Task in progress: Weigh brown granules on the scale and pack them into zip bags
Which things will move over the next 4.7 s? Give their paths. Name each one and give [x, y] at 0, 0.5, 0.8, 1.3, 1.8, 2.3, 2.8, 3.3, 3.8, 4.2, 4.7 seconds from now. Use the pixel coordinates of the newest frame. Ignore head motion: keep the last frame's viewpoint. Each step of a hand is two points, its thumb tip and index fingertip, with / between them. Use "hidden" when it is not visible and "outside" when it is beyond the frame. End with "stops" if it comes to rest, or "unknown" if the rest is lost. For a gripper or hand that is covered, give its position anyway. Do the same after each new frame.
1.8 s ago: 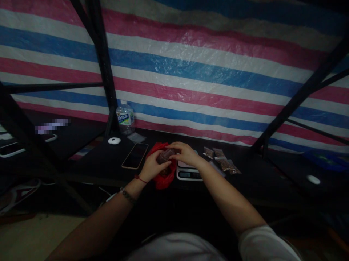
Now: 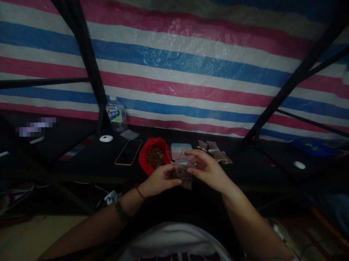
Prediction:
clear zip bag: [184, 174] [183, 173] [181, 171] [180, 171] [180, 173] [179, 177] [182, 174] [200, 153] [213, 147] stops
left hand: [182, 183]/[184, 174] [175, 168]/[175, 166] [174, 166]/[174, 166] [174, 165]/[172, 165] [176, 168]/[173, 167] [176, 171]/[177, 173] [173, 169]/[174, 170] [167, 160]/[167, 153] [152, 154]/[157, 154] [153, 156]/[159, 154] [157, 158]/[162, 157]
right hand: [188, 170]/[185, 159] [184, 167]/[185, 167] [186, 163]/[186, 164] [186, 161]/[187, 163] [183, 164]/[184, 166] [179, 171]/[179, 173] [185, 166]/[186, 168] [198, 156]/[200, 150] [212, 145]/[215, 145] [197, 144]/[197, 148] [203, 162]/[204, 163]

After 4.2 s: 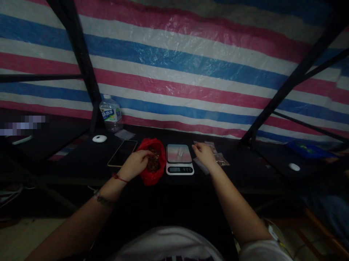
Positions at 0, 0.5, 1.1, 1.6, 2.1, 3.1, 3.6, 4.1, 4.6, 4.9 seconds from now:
clear zip bag: [201, 165] [201, 165] [199, 162] [199, 163] [199, 164] [196, 162] [174, 175] [163, 178] [171, 175] [169, 174]
left hand: [148, 157]/[153, 156] [151, 160]/[157, 158] [153, 158]/[156, 157] [154, 160]/[157, 159] [154, 160]/[158, 159] [160, 164]/[164, 159] [170, 175]/[168, 179] [173, 178]/[171, 181] [168, 178]/[165, 184] [171, 176]/[166, 185]
right hand: [193, 145]/[193, 149] [200, 164]/[200, 165] [201, 166]/[201, 169] [204, 167]/[203, 170] [204, 165]/[203, 171] [201, 156]/[199, 158] [183, 163]/[181, 158] [170, 183]/[171, 188] [181, 171]/[183, 179] [177, 177]/[169, 176]

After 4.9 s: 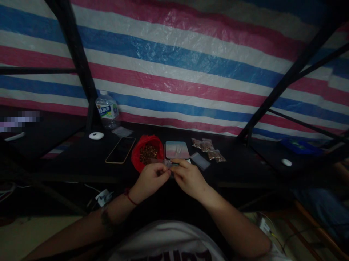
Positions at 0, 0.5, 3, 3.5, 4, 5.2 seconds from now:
small clear cup: [178, 150] [178, 150] [151, 193] [151, 174] [155, 151] [152, 151]
clear zip bag: [169, 167] [166, 178] [136, 150] [134, 153] [132, 156] [135, 156]
red plastic bag of granules: [148, 152] [148, 152] [149, 160] [147, 155] [147, 159] [153, 156]
left hand: [170, 172]/[165, 180] [170, 187]/[176, 165] [147, 144]/[146, 147] unknown
right hand: [175, 172]/[167, 171] [166, 186]/[167, 178] [144, 209]/[145, 196] [149, 181]/[148, 176] [157, 153]/[153, 149] [151, 158]/[148, 153]

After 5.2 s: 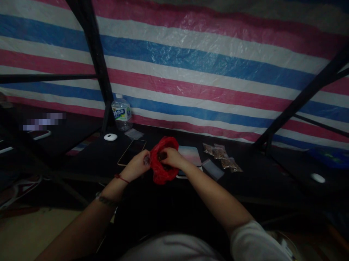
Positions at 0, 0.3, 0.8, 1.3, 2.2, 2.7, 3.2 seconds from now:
right hand: [162, 162]/[159, 157] [161, 161]/[155, 155] [160, 160]/[156, 158] [159, 161]/[155, 154] [158, 160]/[153, 151] [158, 160]/[156, 149] [164, 159]/[162, 145]

